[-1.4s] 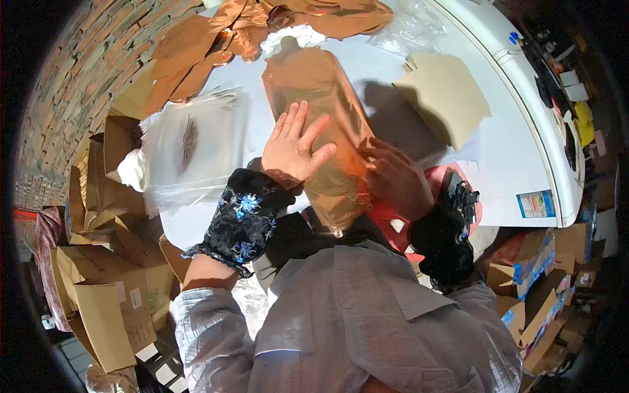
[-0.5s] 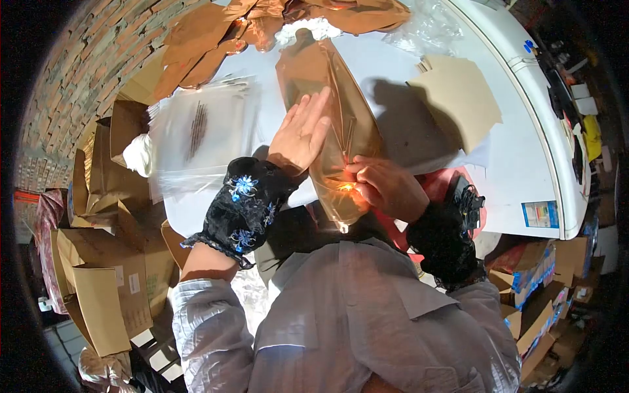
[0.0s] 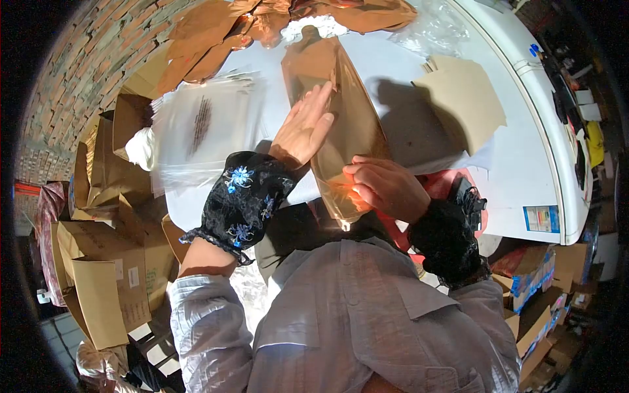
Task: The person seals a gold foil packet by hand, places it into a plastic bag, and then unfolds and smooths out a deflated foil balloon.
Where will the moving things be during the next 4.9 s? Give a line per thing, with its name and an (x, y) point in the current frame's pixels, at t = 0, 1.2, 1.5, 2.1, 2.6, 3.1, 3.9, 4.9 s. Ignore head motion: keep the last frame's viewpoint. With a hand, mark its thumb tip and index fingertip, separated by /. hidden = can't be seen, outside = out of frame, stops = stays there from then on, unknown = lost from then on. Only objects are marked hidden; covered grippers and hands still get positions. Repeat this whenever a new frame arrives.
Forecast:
copper-gold foil balloon: (336, 124) (334, 125) (333, 125) (331, 125) (331, 127) (333, 124) (329, 113) (333, 118)
left hand: (328, 117)/(326, 85) (323, 124)/(331, 90) (323, 123)/(333, 90) (309, 102)/(301, 77) (302, 199)/(331, 163) (316, 193)/(335, 164) stops
right hand: (360, 189)/(354, 175) (352, 145)/(337, 125) (351, 146)/(335, 129) (351, 145)/(335, 130) (350, 145)/(335, 130) (351, 146)/(336, 128) (298, 91)/(278, 73) (441, 114)/(452, 85)

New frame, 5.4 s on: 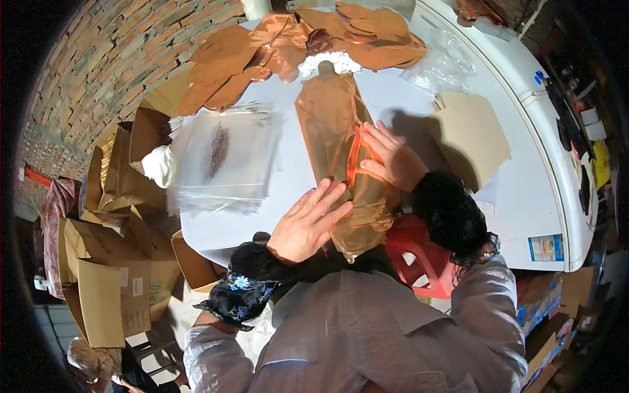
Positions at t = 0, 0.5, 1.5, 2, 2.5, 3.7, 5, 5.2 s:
copper-gold foil balloon: (344, 155) (347, 159) (360, 159) (362, 160) (365, 159) (344, 148) (347, 161) (349, 160)
left hand: (326, 230)/(348, 202) (326, 171)/(336, 138) (330, 160)/(332, 133) (331, 161)/(347, 136) (329, 160)/(343, 136) (310, 118)/(301, 108) (307, 117)/(306, 100) (304, 117)/(306, 99)
right hand: (364, 165)/(365, 133) (371, 161)/(368, 128) (448, 168)/(442, 162) (421, 182)/(432, 161) (390, 182)/(396, 162) (348, 101)/(358, 96) (354, 95)/(360, 90) (369, 116)/(370, 108)

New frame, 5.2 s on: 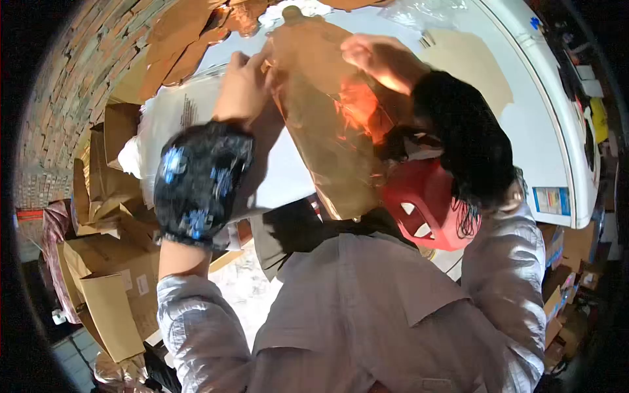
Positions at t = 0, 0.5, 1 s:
copper-gold foil balloon: (329, 110) (349, 113) (356, 113)
left hand: (269, 69)/(269, 49) (331, 192)/(318, 132) (366, 209)/(361, 159)
right hand: (347, 57)/(347, 49) (353, 124)/(342, 118) (422, 161)/(413, 159)

